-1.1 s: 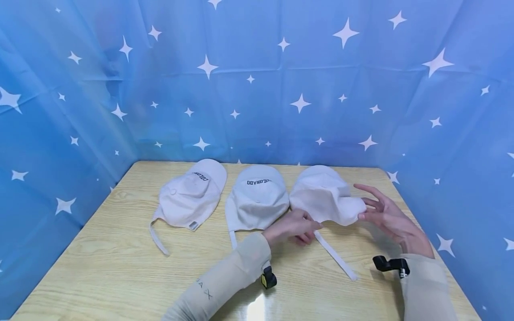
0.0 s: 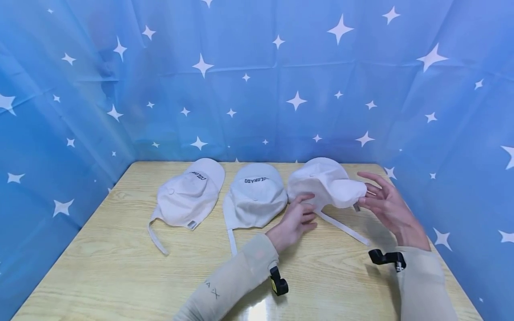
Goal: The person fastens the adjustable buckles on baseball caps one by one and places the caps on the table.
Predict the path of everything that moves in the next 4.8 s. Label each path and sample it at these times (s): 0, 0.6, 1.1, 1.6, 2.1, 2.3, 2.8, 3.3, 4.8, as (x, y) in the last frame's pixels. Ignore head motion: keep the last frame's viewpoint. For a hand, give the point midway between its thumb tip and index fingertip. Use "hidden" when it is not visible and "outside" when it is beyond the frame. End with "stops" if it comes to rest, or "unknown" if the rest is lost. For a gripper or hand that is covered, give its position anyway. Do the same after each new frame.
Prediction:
white baseball cap: (324, 185) (331, 177) (329, 174) (324, 172) (318, 170) (317, 171) (313, 173) (309, 176) (310, 178)
left hand: (323, 202) (335, 214) (344, 212) (336, 211) (329, 201) (329, 204) (326, 213) (323, 212) (328, 204)
right hand: (367, 186) (380, 177) (379, 182) (372, 181) (359, 190) (356, 193) (353, 202) stops

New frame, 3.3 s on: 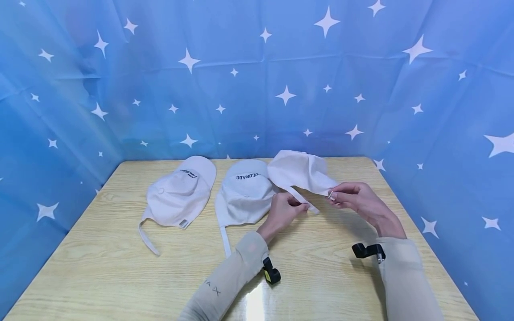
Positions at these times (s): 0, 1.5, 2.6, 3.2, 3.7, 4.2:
left hand: (315, 206) (319, 198) (317, 195) (317, 195) (319, 195) (323, 191)

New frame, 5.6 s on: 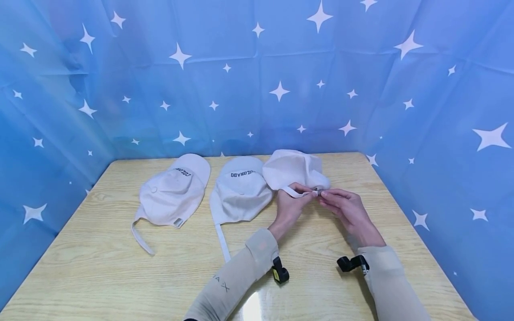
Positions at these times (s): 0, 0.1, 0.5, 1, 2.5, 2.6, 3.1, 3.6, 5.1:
right hand: (329, 193) (328, 194) (329, 192) (328, 193) (329, 195) (331, 195) (340, 197) stops

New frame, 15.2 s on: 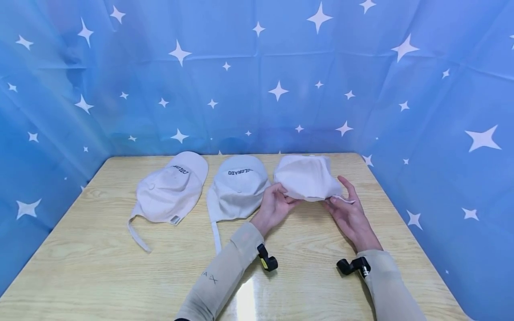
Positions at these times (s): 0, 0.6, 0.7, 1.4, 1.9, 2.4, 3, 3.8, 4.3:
white baseball cap: (307, 177) (315, 181) (320, 181) (345, 182) stops
left hand: (296, 186) (299, 187) (304, 186) (326, 188) (317, 184) (300, 193) (247, 197) (213, 204) (214, 206)
right hand: (342, 187) (353, 188) (358, 187) (382, 189) (380, 192) (393, 178) (310, 180) (277, 188) (275, 185)

